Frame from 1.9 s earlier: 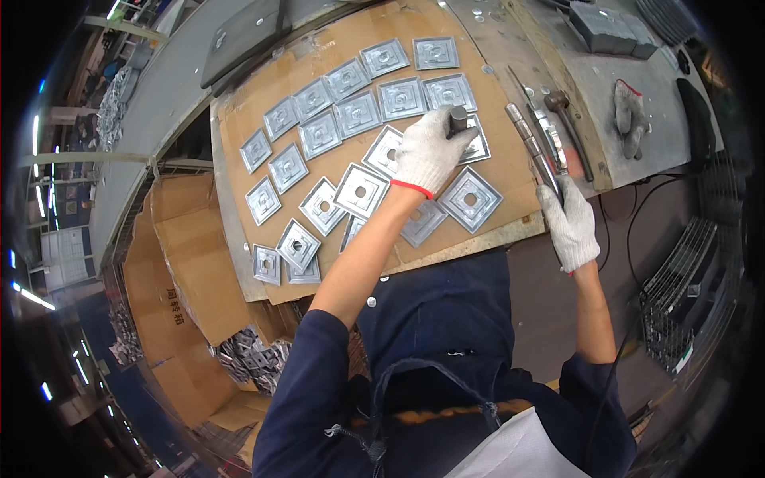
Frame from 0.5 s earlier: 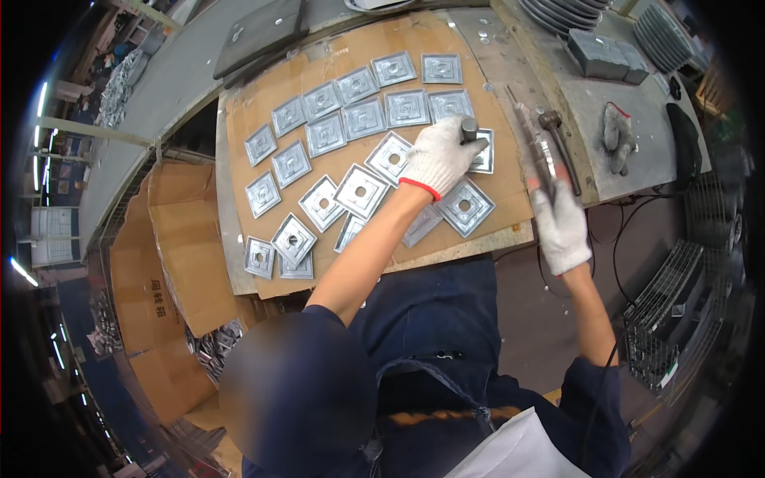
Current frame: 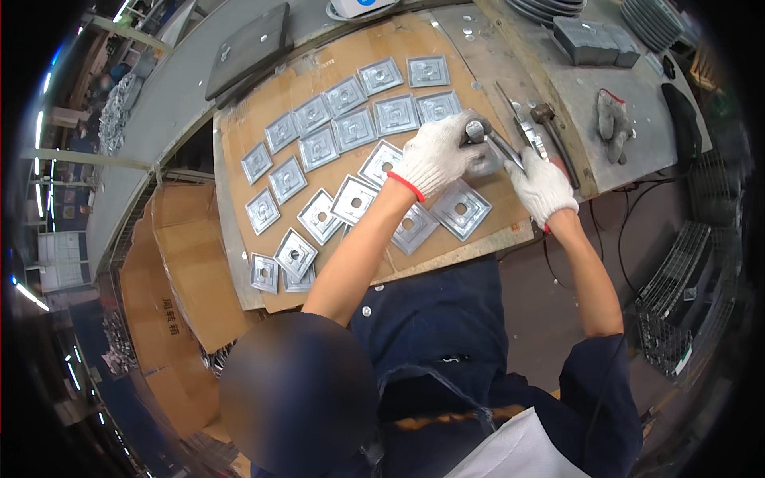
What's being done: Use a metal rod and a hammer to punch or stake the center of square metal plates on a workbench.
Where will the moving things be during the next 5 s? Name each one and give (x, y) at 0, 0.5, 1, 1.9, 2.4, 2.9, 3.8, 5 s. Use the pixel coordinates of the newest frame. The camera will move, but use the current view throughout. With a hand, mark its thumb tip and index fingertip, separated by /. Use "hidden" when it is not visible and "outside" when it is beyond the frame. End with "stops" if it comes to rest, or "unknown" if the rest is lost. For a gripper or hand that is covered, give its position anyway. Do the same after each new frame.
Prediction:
short dark metal punch: (475, 131) (415, 78) (437, 89) (439, 90) (441, 87) (463, 91) (382, 94) (391, 91)
long shiny steel rod: (506, 148) (510, 148) (507, 147) (484, 27) (512, 69) (492, 107) (492, 119) (452, 78)
square metal plate: (439, 109) (439, 109) (439, 109) (439, 109) (439, 109) (471, 106) (457, 116) (457, 116)
left hand: (480, 148)/(473, 126) (435, 86)/(423, 87) (453, 100)/(431, 91) (456, 103)/(436, 98) (457, 100)/(439, 92) (470, 105)/(458, 90) (400, 101)/(381, 101) (409, 98)/(394, 100)
right hand: (509, 166)/(524, 168) (513, 170)/(526, 176) (511, 171)/(525, 176) (474, 66)/(492, 70) (518, 105)/(530, 105) (486, 117)/(505, 121) (498, 142)/(515, 147) (460, 115)/(479, 120)

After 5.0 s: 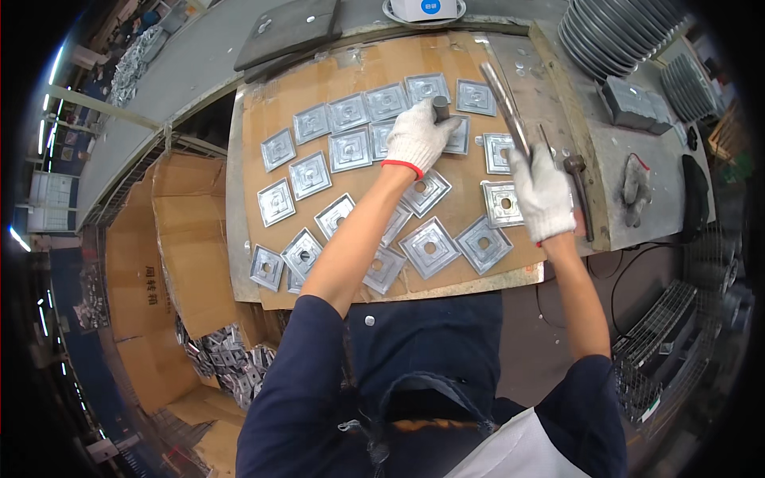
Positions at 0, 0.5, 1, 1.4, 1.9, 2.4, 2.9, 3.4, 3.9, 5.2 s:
short dark metal punch: (440, 109) (419, 97) (388, 118) (388, 118) (388, 118) (386, 115) (380, 101) (378, 117) (383, 114) (389, 113)
long shiny steel rod: (508, 115) (501, 130) (485, 149) (477, 155) (419, 63) (461, 94) (449, 125) (465, 189) (449, 182) (464, 188)
square metal plate: (381, 140) (381, 140) (381, 140) (381, 140) (381, 140) (381, 140) (411, 147) (408, 146) (400, 134) (403, 147)
left hand: (457, 120)/(439, 118) (443, 112)/(424, 110) (400, 126)/(385, 126) (402, 126)/(381, 125) (403, 127)/(386, 123) (408, 122)/(387, 122) (397, 112)/(382, 110) (396, 127)/(386, 126) (401, 122)/(388, 119) (402, 128)/(389, 117)
right hand: (509, 154)/(522, 160) (509, 160)/(521, 167) (495, 176)/(506, 179) (486, 179)/(501, 187) (412, 104)/(430, 107) (468, 136)/(483, 143) (457, 155)/(476, 160) (474, 205)/(493, 210) (459, 199)/(479, 202) (472, 208)/(492, 214)

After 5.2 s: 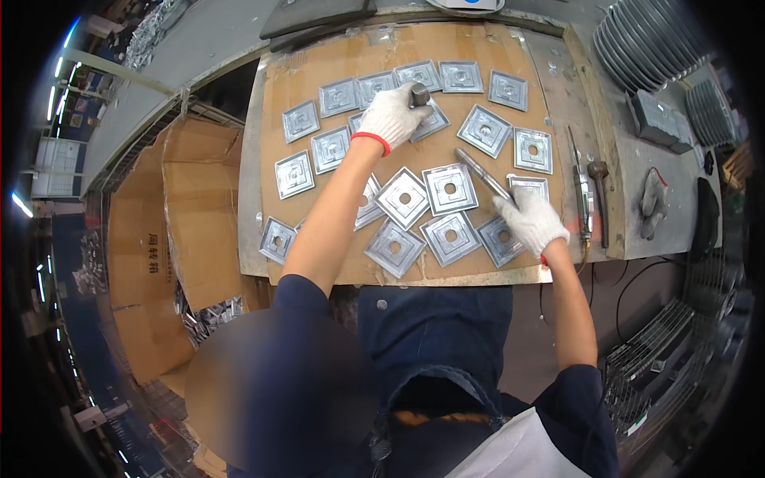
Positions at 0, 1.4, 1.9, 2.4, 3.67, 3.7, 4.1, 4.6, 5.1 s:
short dark metal punch: (418, 96) (426, 105) (357, 100) (363, 108) (362, 105) (364, 105) (362, 100) (366, 106) (367, 106)
long shiny steel rod: (488, 179) (462, 126) (484, 148) (457, 152) (444, 80) (446, 84) (434, 133) (426, 132) (382, 103)
left hand: (431, 112)/(417, 100) (441, 118)/(426, 110) (375, 105)/(366, 106) (379, 119)/(368, 113) (384, 112)/(367, 104) stops
right hand: (494, 200)/(512, 208) (467, 155)/(487, 164) (490, 173)/(505, 183) (467, 177)/(485, 184) (448, 119)/(467, 124) (451, 123)/(469, 129) (446, 163)/(464, 169) (437, 160)/(457, 164) (398, 123)/(427, 127)

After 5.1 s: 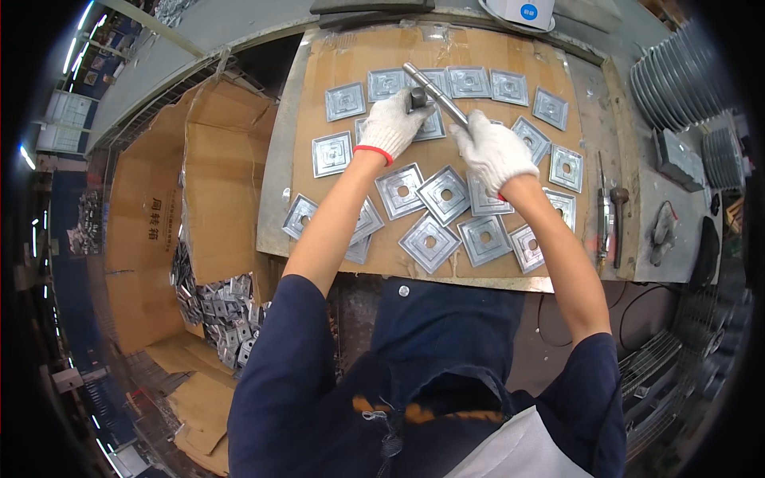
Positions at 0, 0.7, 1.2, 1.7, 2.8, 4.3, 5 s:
short dark metal punch: (417, 99) (422, 106) (424, 109) (377, 90) (371, 117) (319, 137) (325, 139)
long shiny steel rod: (440, 99) (469, 122) (455, 130) (483, 177) (367, 104) (406, 146) (305, 121)
left hand: (432, 107)/(414, 100) (435, 123)/(424, 110) (434, 125)/(428, 108) (403, 103)/(388, 96) (387, 123)/(370, 121) (334, 141)/(320, 139) (339, 142)/(326, 141)
right hand: (455, 121)/(477, 130) (475, 156)/(489, 162) (461, 146)/(479, 154) (491, 209)/(504, 214) (388, 136)/(411, 132) (421, 172)/(440, 173) (332, 146)/(354, 136)

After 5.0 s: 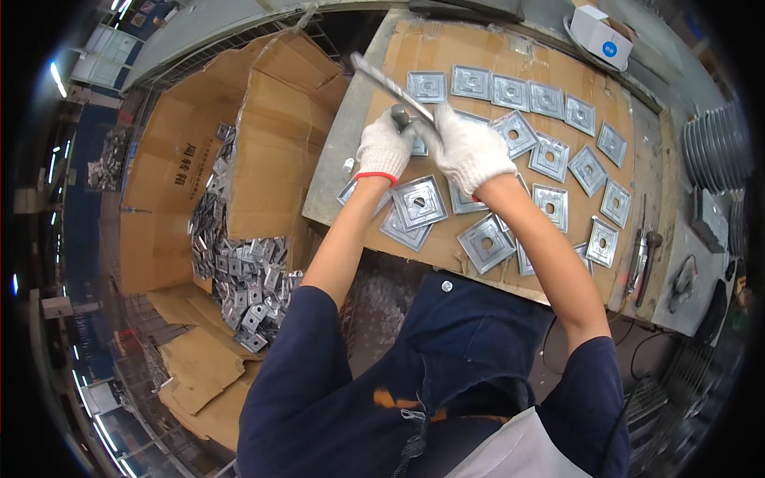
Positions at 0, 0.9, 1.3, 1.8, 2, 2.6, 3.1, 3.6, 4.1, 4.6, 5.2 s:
short dark metal punch: (400, 118) (374, 88) (410, 65) (418, 67) (420, 68) (416, 65) (397, 59) (409, 68) stops
long shiny steel rod: (398, 93) (461, 128) (489, 127) (460, 51) (449, 6) (472, 57) (488, 86) (494, 98) (436, 18) (411, 20) (416, 16)
left hand: (415, 125)/(400, 120) (396, 92)/(384, 94) (428, 71)/(414, 71) (434, 75)/(416, 70) (431, 74)/(416, 70) (429, 73)/(413, 72) (416, 66)/(401, 68) (421, 77)/(406, 72) (419, 79)/(407, 72) (422, 75)/(409, 69) (419, 72)/(407, 68)
right hand: (422, 126)/(443, 123) (470, 158)/(487, 165) (497, 151)/(514, 162) (476, 81)/(495, 93) (450, 38)/(469, 44) (477, 88)/(495, 100) (498, 108)/(512, 120) (503, 117)/(517, 128) (449, 47)/(472, 58) (425, 45)/(451, 57) (432, 38)/(456, 48)

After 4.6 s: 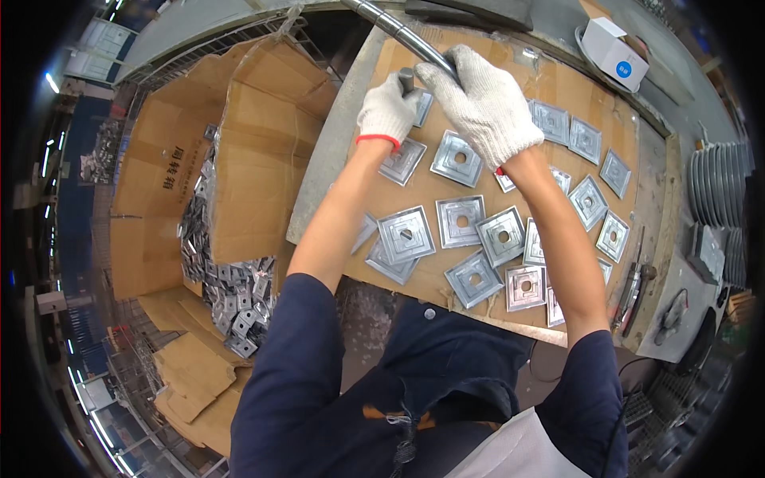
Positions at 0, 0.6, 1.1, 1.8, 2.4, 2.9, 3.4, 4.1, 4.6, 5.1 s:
short dark metal punch: (406, 80) (403, 77) (404, 87) (391, 81) (411, 65) (461, 75) (462, 75) (456, 71) (440, 55) (503, 85)
long shiny steel rod: (406, 36) (413, 32) (415, 85) (457, 114) (508, 105) (550, 132) (531, 58) (551, 71) (516, 116) (569, 152)
square metal plate: (468, 102) (468, 102) (468, 102) (468, 102) (468, 102) (468, 102) (468, 102) (468, 102) (459, 101) (443, 94)
left hand: (418, 89)/(404, 82) (414, 87)/(402, 81) (416, 92)/(403, 88) (409, 87)/(401, 87) (433, 72)/(418, 72) (476, 85)/(459, 77) (477, 86)/(458, 78) (470, 84)/(450, 78) (462, 68)/(444, 63) (518, 97)/(499, 88)
right hand: (421, 69)/(451, 80) (430, 62)/(458, 70) (427, 102)/(453, 103) (466, 146)/(484, 153) (514, 131)/(525, 143) (554, 156)/(558, 167) (543, 106)/(551, 110) (553, 112)/(558, 122) (524, 145)/(534, 156) (573, 177)/(577, 187)

